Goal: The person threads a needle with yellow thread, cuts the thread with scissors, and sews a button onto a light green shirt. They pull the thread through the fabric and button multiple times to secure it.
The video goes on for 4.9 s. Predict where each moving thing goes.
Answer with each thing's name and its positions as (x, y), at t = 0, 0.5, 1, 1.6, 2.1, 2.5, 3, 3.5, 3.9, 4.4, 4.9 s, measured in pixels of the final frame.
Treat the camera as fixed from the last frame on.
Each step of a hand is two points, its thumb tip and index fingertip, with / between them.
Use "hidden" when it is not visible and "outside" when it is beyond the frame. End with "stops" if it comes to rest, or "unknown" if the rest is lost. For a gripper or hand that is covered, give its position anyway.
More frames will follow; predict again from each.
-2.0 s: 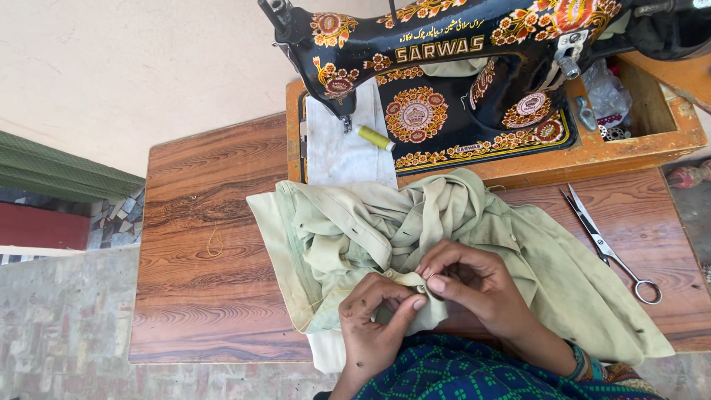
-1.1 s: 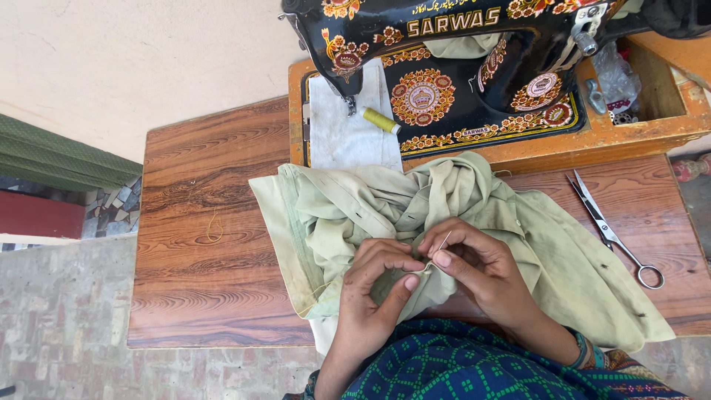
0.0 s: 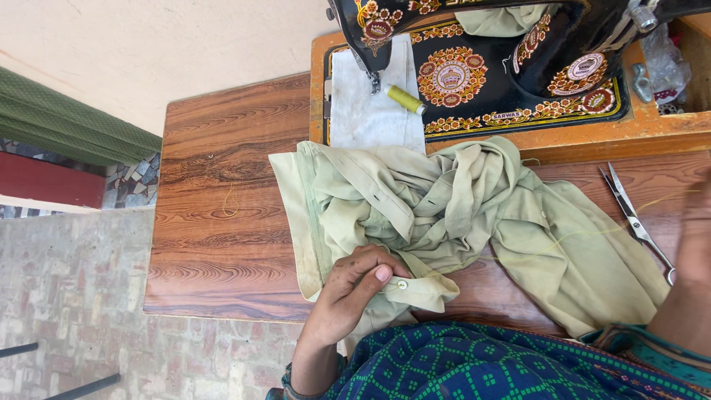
light green shirt: (439, 220) (448, 220) (445, 222) (435, 223) (436, 220) (436, 221) (438, 223) (443, 225) (423, 228) (430, 221) (420, 224)
needle with yellow thread: hidden (420, 243) (460, 240) (471, 207) hidden hidden hidden (532, 217) (577, 216) (536, 219) (413, 268)
small cream button: (402, 284) (420, 300) (405, 298) (409, 298) (412, 292) (414, 287) (408, 292) (412, 289) (410, 278) (406, 265) (391, 266)
left hand: (388, 267)/(403, 277) (413, 282)/(424, 289) (398, 278)/(409, 284) (395, 277)/(412, 285) (399, 294)/(401, 286) (409, 297)/(407, 292) (406, 300)/(407, 294) (411, 291)/(412, 287) (403, 273)/(404, 265) (398, 275)/(400, 260) (387, 271)/(388, 259)

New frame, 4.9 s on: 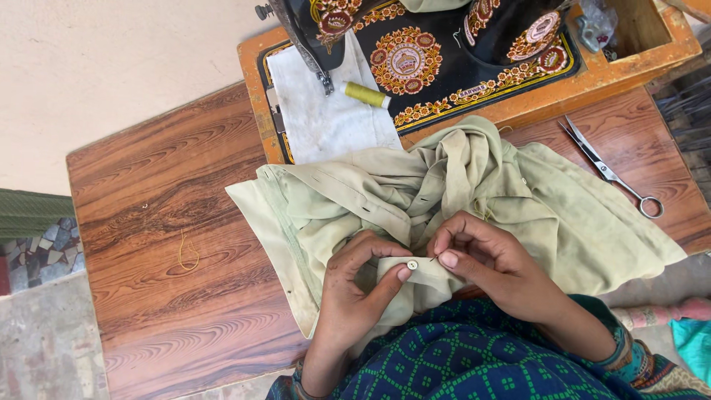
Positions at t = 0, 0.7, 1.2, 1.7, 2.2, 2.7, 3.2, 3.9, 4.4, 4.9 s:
needle with yellow thread: (432, 259) (410, 267) (412, 268) (411, 261) (408, 259) (406, 256) (406, 262) (406, 259) (405, 263) (408, 264)
small cream button: (412, 264) (403, 284) (397, 280) (392, 272) (390, 270) (390, 267) (394, 271) (396, 271) (388, 273) (395, 275)
left hand: (409, 271)/(407, 258) (401, 289)/(398, 279) (395, 284)/(392, 275) (391, 274)/(388, 267) (388, 273)/(386, 266) (390, 271)/(386, 264) (393, 272)/(388, 268) (395, 276)/(395, 260) (387, 275)/(389, 264) (395, 282)/(393, 268)
right hand: (445, 255)/(438, 252) (426, 263)/(415, 261) (423, 264)/(414, 264) (423, 258)/(416, 261) (419, 256)/(411, 258) (419, 256)/(411, 257) (420, 264)/(410, 261) (417, 269)/(410, 264) (421, 277)/(412, 269) (423, 280)/(416, 272)

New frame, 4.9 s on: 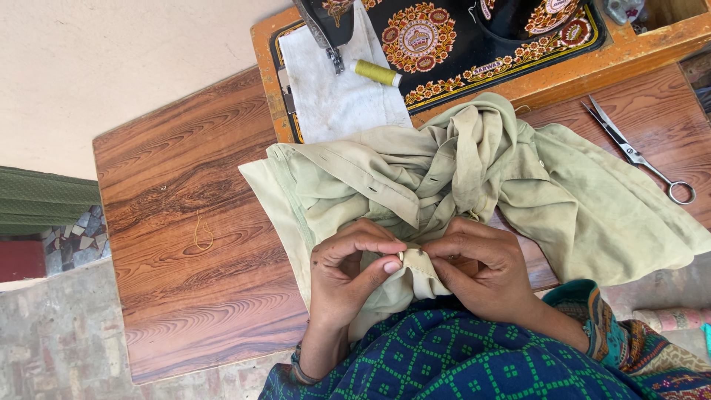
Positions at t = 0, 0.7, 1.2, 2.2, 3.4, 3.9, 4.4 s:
needle with yellow thread: (416, 247) (419, 256) (423, 260) (430, 248) (444, 252) (426, 245) (436, 249)
small cream button: (401, 256) (410, 265) (416, 272) (427, 260) (425, 262) (416, 246) (430, 246)
left hand: (401, 263)/(400, 248) (407, 291)/(403, 259) (412, 282)/(403, 251) (430, 280)/(418, 247) (431, 271)/(427, 254) (418, 252)/(418, 237) (429, 253)/(425, 243)
right hand: (430, 264)/(423, 254) (431, 267)/(424, 259) (430, 273)/(433, 264) (433, 271)/(430, 255) (438, 258)/(452, 238) (461, 243)/(460, 225) (442, 267)/(447, 265)

